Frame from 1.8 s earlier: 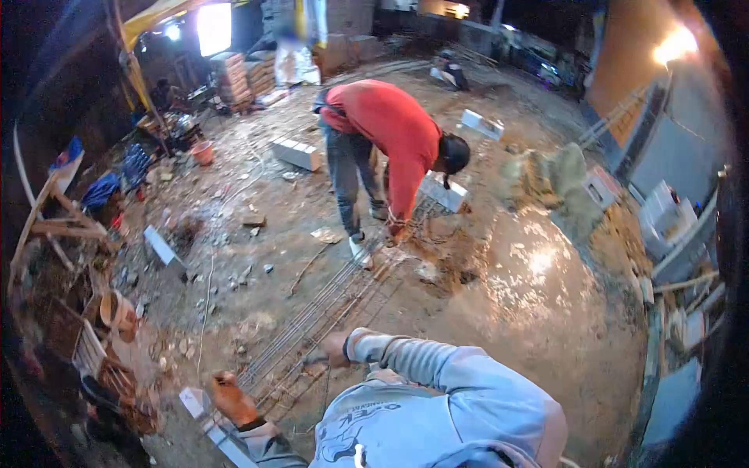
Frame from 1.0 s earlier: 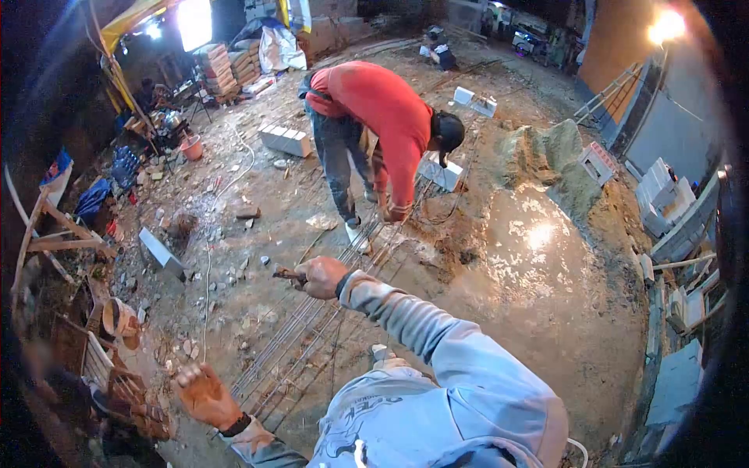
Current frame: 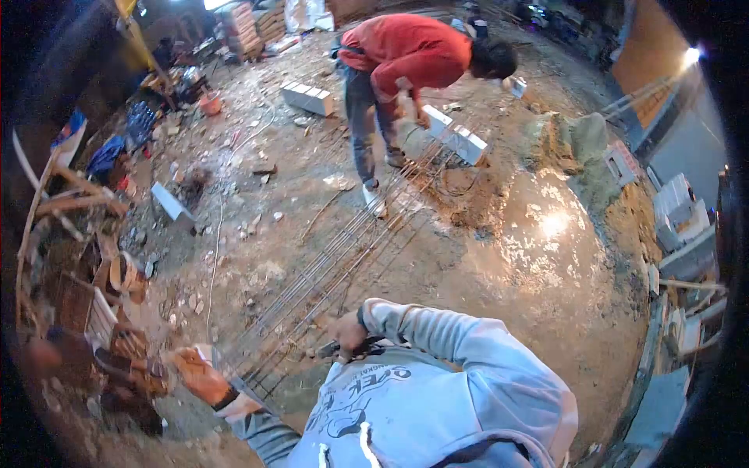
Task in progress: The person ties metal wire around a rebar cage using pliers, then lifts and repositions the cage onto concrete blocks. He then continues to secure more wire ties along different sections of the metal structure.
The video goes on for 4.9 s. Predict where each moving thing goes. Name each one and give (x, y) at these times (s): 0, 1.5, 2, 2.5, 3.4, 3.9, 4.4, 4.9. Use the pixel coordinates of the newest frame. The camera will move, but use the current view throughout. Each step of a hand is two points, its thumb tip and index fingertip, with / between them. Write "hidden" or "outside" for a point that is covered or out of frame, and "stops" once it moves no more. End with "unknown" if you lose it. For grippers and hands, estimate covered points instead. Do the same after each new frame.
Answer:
long steel rebar cage: (337, 264) (337, 264) (337, 264) (337, 264) (337, 264) (321, 289) stops
metal pliers: (334, 349) (327, 334) hidden hidden (290, 356) hidden hidden hidden
left hand: (177, 363)/(177, 344) (231, 411)/(245, 403) (204, 396)/(221, 397) (209, 399)/(224, 401) (244, 396)/(252, 392) (245, 377)/(252, 373) stops
right hand: (349, 358)/(332, 352) (330, 334)/(340, 338) (338, 334)/(345, 333) (282, 346)/(290, 344) (295, 347)/(296, 337) (240, 341)/(241, 336) stops

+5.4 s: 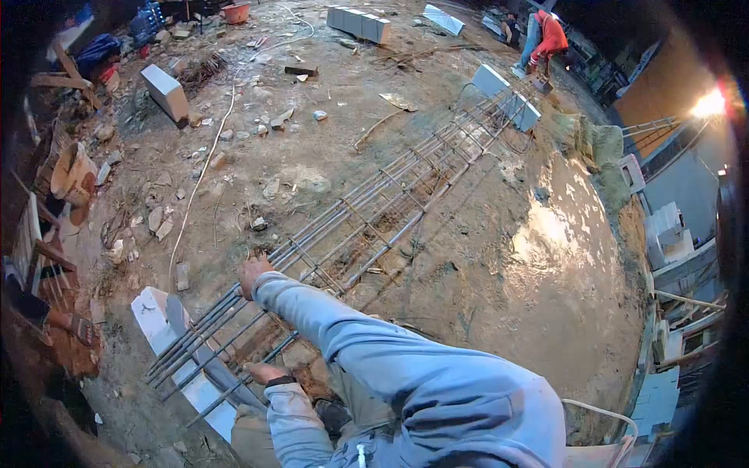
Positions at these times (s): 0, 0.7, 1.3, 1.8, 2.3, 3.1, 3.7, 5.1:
long steel rebar cage: (380, 208) (379, 207) (378, 208) (381, 206) (380, 205) (377, 205) (375, 205) (315, 240)
left hand: (242, 364)/(255, 361) (244, 364)/(255, 361) (240, 364)/(255, 360) (241, 364)/(255, 358) (241, 363)/(254, 359) (242, 364)/(254, 358) (240, 357)/(250, 346) (248, 325)/(257, 316)
right hand: (241, 292)/(246, 276) (245, 283)/(244, 275) (247, 282)/(246, 279) (241, 292)/(247, 277) (241, 291)/(247, 276) (243, 289)/(247, 277) (244, 282)/(249, 275) (270, 329)/(271, 309)

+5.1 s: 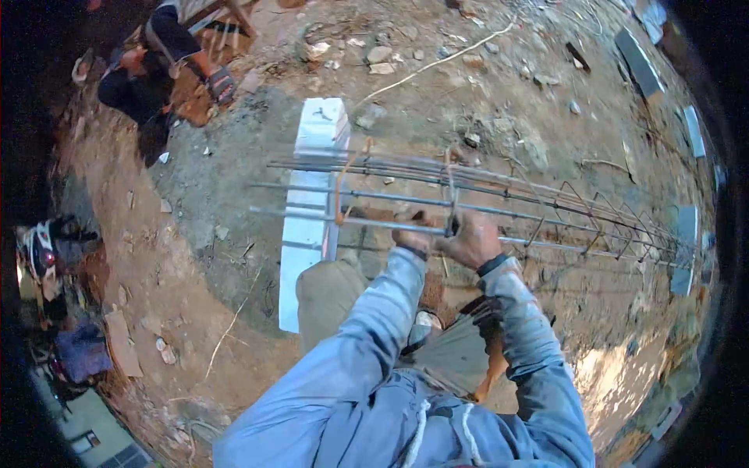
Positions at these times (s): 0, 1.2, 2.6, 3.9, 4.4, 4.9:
long steel rebar cage: (532, 211) (543, 242) (478, 261) (554, 244) (558, 258) (544, 268)
left hand: (403, 208)/(419, 209) (385, 184)/(407, 217) (307, 189)/(301, 177) (336, 199)/(331, 192) (329, 251)/(331, 243) (345, 210)/(339, 204)
right hand: (441, 239)/(458, 225) (436, 295)/(434, 284) (388, 459)/(391, 455) (419, 365)/(425, 358) (399, 369)/(402, 359) (335, 362)/(339, 351)

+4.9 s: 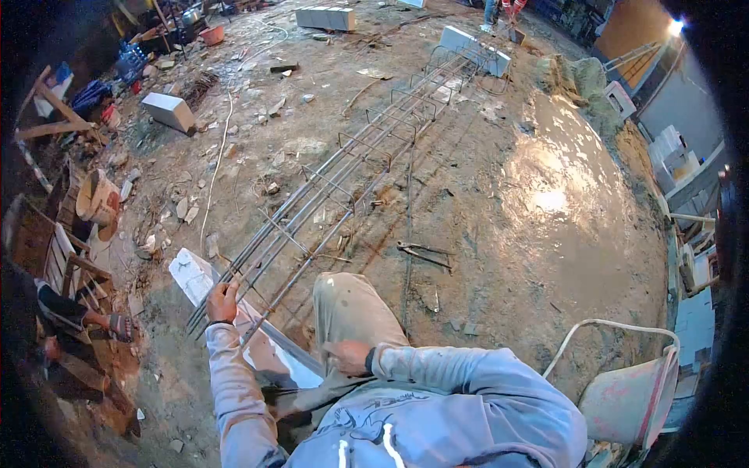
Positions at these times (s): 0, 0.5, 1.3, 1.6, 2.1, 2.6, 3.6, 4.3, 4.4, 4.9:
long steel rebar cage: (357, 173) (336, 191) (307, 216) (316, 203) (311, 205) (328, 195) (328, 199) (320, 201) stops
left hand: (233, 284)/(231, 289) (252, 304)/(254, 310) (255, 311)/(252, 312) (254, 307)/(251, 319) (255, 312)/(247, 328) (254, 312)/(245, 326) (251, 296)/(251, 306) (259, 311)/(271, 309) (261, 311)/(271, 316) (248, 312)/(253, 310)
right hand: (332, 363)/(327, 357) (332, 355)/(323, 349) (295, 314)/(286, 308) (290, 317)/(283, 307) (279, 307)/(271, 300) (266, 305)/(261, 301) (265, 309)/(268, 307) (263, 309)/(269, 304) stops

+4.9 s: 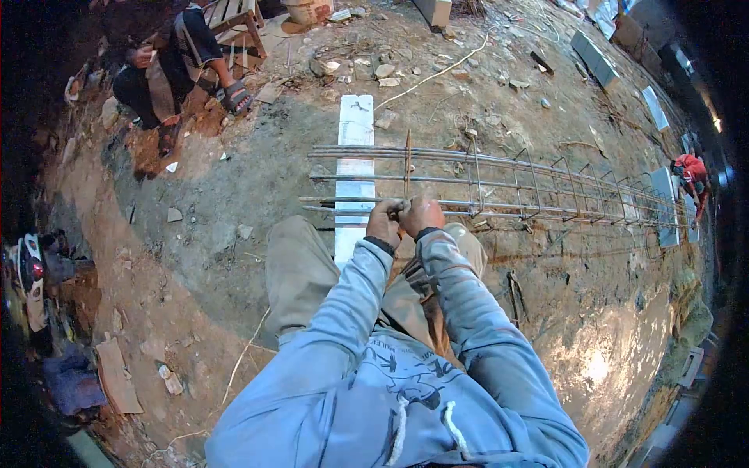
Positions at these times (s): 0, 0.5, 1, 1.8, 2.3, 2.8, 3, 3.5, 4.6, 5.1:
long steel rebar cage: (534, 187) (532, 188) (533, 189) (532, 192) (528, 193) (523, 189) (525, 189) (527, 188) (506, 187) (537, 188)
metal pliers: (515, 296) (515, 296) (515, 296) (515, 296) (515, 296) (514, 287) (510, 288) (504, 245) (418, 230) (415, 245)
left hand: (393, 196)/(398, 199) (394, 190)/(399, 196) (402, 198)/(401, 212) (405, 202)/(413, 208) (410, 199)/(410, 215) (412, 205)/(400, 207) (412, 207)/(397, 209) (404, 204)/(404, 214) (398, 207)/(400, 219) (421, 209)/(426, 217)
right hand: (405, 205)/(413, 208) (401, 207)/(410, 210) (404, 223)/(404, 223) (406, 230)/(410, 230) (482, 241)/(474, 241) (513, 298)/(520, 292) (517, 294)/(522, 290) (495, 257)/(487, 254) (427, 255)/(428, 245) (404, 278)/(425, 268)

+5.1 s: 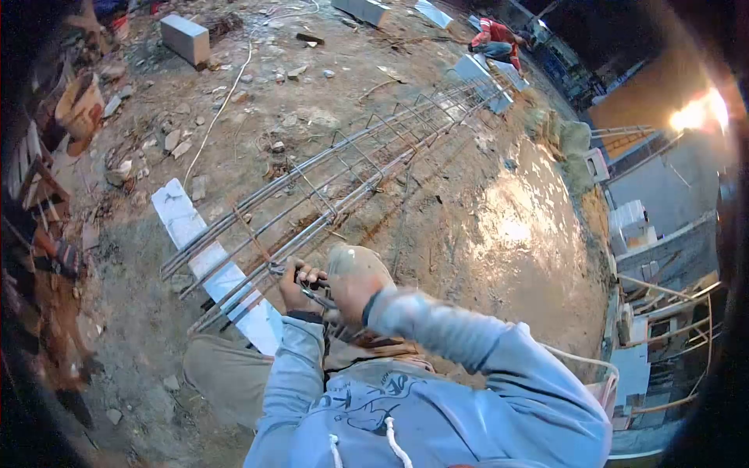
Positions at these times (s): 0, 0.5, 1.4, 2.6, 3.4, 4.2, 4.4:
long steel rebar cage: (369, 158) (379, 155) (349, 171) stops
metal pliers: (311, 291) (310, 287) (310, 296) (336, 281) (347, 363) (224, 307) (228, 313)
thin tie wire: (279, 269) (277, 270) (295, 283) (309, 291) (238, 332) (227, 298) hidden
left hand: (291, 257)/(300, 261) (287, 260)/(305, 251) (297, 268)/(304, 275) (304, 281)/(309, 290) (228, 327)/(239, 332) (216, 293)/(228, 300) (208, 264)/(213, 268)
right hand: (327, 322)/(333, 300) (323, 310)/(334, 307) (325, 326)/(333, 325) (350, 270)/(333, 272) (375, 374)/(365, 348) (243, 310)/(235, 326) (240, 277)/(237, 285)

